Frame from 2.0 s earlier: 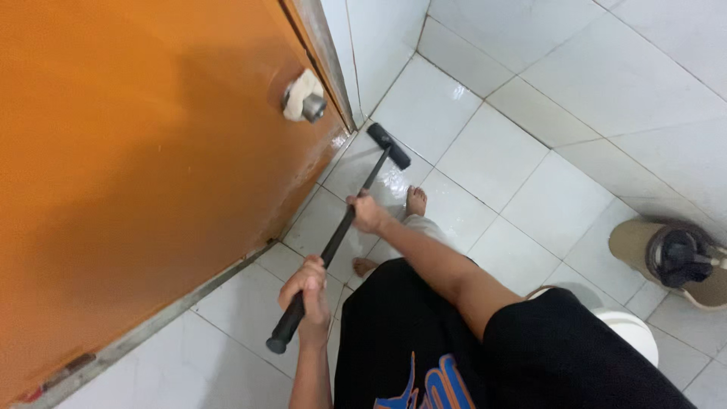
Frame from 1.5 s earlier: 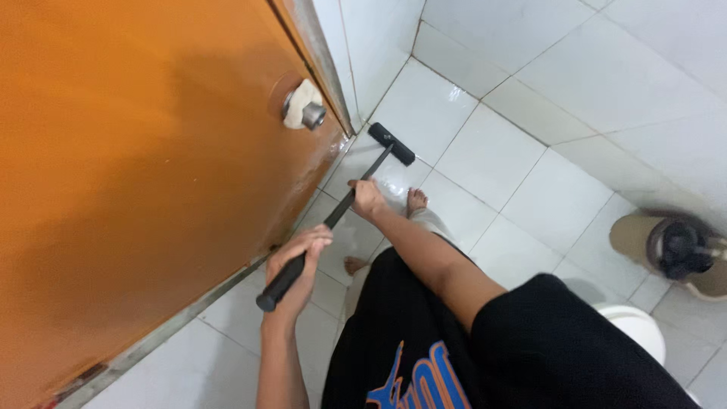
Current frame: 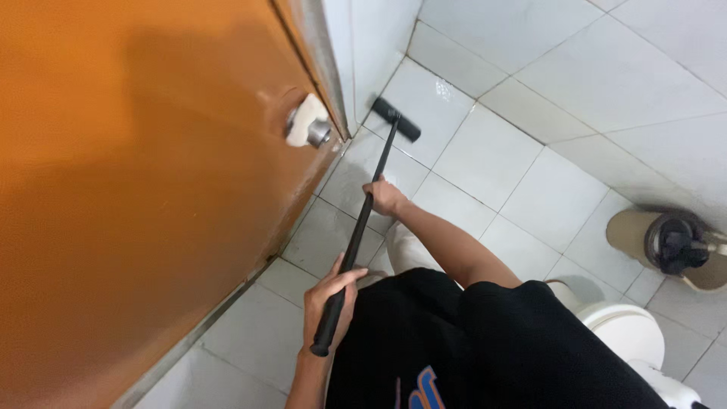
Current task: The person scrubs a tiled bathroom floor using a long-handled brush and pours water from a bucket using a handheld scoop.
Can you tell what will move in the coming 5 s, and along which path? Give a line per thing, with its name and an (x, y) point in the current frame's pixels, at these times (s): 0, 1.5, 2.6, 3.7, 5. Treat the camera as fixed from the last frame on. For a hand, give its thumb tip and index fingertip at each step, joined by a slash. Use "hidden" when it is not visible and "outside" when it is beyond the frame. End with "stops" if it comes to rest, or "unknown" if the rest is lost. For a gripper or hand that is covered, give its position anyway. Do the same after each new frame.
black long-handled floor brush: (363, 218) (360, 216) (377, 208) (397, 190) (361, 219)
left hand: (351, 281)/(362, 273) (347, 280)/(359, 266) (370, 252)/(370, 239) (395, 237)/(398, 229) (352, 270)/(351, 256)
right hand: (372, 200)/(368, 199) (370, 203)/(368, 201) (370, 198)/(377, 198) (389, 194)/(394, 181) (354, 216)/(362, 212)

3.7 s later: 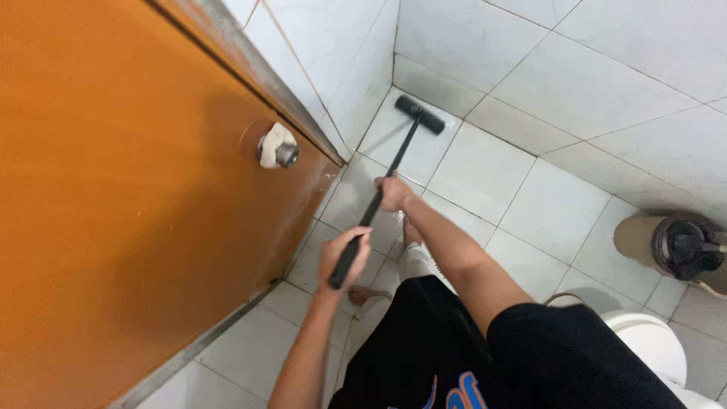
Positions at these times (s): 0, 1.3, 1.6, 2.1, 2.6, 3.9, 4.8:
black long-handled floor brush: (377, 200) (342, 228) (371, 196) (363, 224) (356, 214) (382, 228) (395, 209)
left hand: (366, 240)/(370, 232) (325, 271)/(325, 258) (354, 236)/(354, 221) (353, 265)/(352, 247) (340, 253)/(346, 242) (375, 274)/(382, 261) (387, 249)/(396, 245)
right hand: (376, 207)/(381, 195) (341, 227)/(350, 224) (368, 199)/(375, 191) (357, 221)/(366, 220) (356, 212)/(359, 209) (382, 229)/(381, 226) (391, 206)/(393, 204)

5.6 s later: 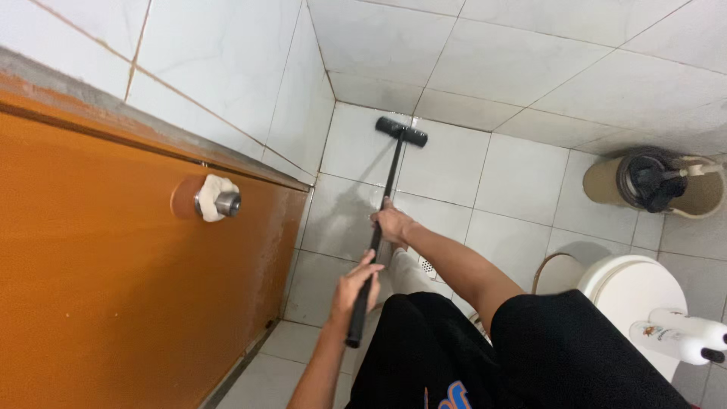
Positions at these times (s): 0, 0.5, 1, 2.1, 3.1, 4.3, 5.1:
black long-handled floor brush: (377, 233) (373, 276) (379, 226) (317, 297) (326, 352) (370, 268) (365, 343)
left hand: (374, 273)/(381, 266) (374, 318)/(378, 299) (377, 271)/(379, 257) (299, 349)/(298, 331) outside (369, 318)/(361, 319) outside
right hand: (376, 229)/(377, 226) (367, 273)/(371, 268) (377, 225)/(379, 221) (326, 290)/(323, 288) (330, 341)/(319, 335) (373, 248)/(363, 246) (372, 318)/(357, 320)

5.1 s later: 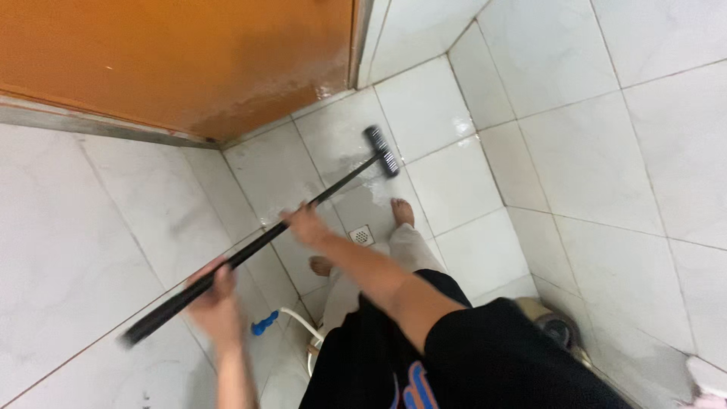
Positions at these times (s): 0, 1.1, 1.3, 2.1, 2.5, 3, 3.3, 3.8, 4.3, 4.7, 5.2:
black long-handled floor brush: (277, 229) (342, 174) (336, 170) (349, 160) (245, 195) (315, 159) (361, 147) (323, 257) (386, 361) outside (416, 350)
left hand: (225, 269)/(218, 267) (310, 202)/(304, 196) (303, 195)/(296, 190) (316, 177)/(311, 172) (185, 226)/(171, 223) (274, 190)/(268, 182) (326, 174)/(317, 166) (311, 316)/(299, 316) (419, 408)/outside outside (440, 366)/(433, 365)
right hand: (296, 223)/(282, 213) (368, 172)/(347, 157) (354, 163)/(344, 157) (373, 159)/(359, 146) (280, 190)/(262, 180) (334, 153)/(322, 144) (381, 148)/(370, 139) (337, 234)/(323, 233) (384, 312)/(363, 325) (426, 309)/(401, 311) (347, 326)/(332, 337)

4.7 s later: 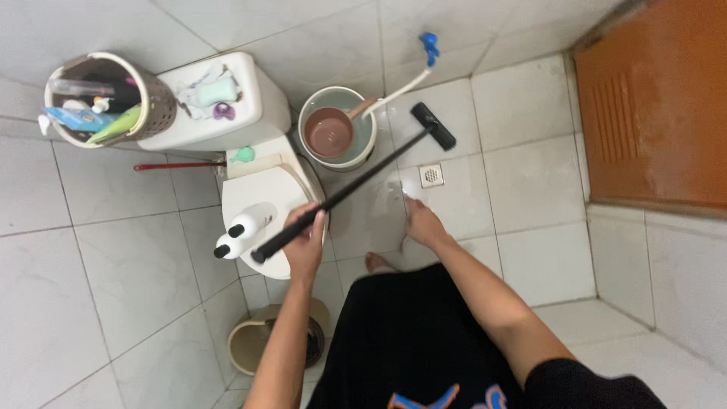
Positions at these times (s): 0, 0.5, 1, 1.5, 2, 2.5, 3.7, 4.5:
black long-handled floor brush: (350, 189) (352, 199) (327, 201) (319, 202) (341, 210) (341, 195) (363, 188) (347, 213)
pinkish-brown plastic water scoop: (329, 132) (329, 132) (325, 131) (325, 124) (339, 129) (451, 175) (515, 297) (414, 139)
left hand: (322, 214)/(314, 205) (334, 219)/(332, 212) (313, 212)/(310, 208) (315, 205)/(314, 203) (337, 226)/(335, 219) (324, 206)/(324, 198) (335, 198)/(337, 192) (330, 230)/(331, 222)
right hand: (407, 219)/(407, 193) (375, 136)/(367, 117) (360, 128)/(357, 112) (359, 140)/(358, 132) (361, 162)/(366, 158) (442, 200)/(441, 203) (479, 294)/(481, 291) (407, 193)/(411, 172)

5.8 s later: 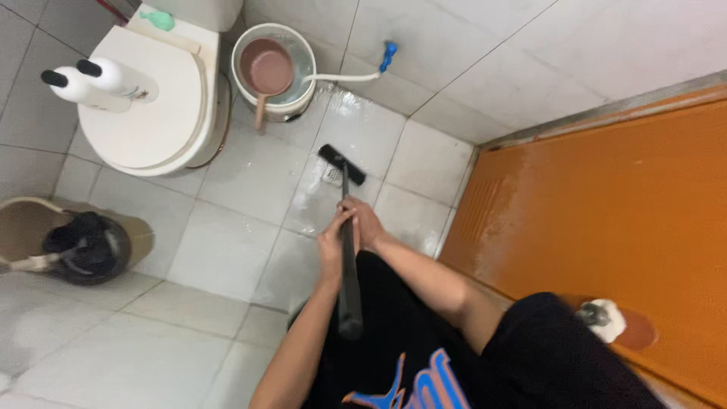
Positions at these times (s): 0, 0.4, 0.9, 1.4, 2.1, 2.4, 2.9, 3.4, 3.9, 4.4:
black long-handled floor brush: (346, 227) (360, 258) (381, 259) (377, 239) (361, 276) (387, 242) (367, 275) (352, 281) (386, 257) (376, 272)
left hand: (353, 216)/(351, 210) (372, 277)/(370, 267) (389, 275)/(385, 263) (391, 263)/(383, 253) (369, 296)/(362, 287) (394, 273)/(389, 263) (378, 303)/(372, 290) (354, 312)/(351, 302) (384, 276)/(381, 268) (373, 301)/(368, 291)
right hand: (340, 221)/(336, 208) (358, 241)/(353, 228) (378, 249)/(373, 237) (377, 229)/(374, 221) (362, 261)/(362, 257) (376, 228)/(373, 222) (353, 264)/(359, 253) (349, 266)/(354, 259) (386, 238)/(382, 235) (377, 263)/(375, 258)

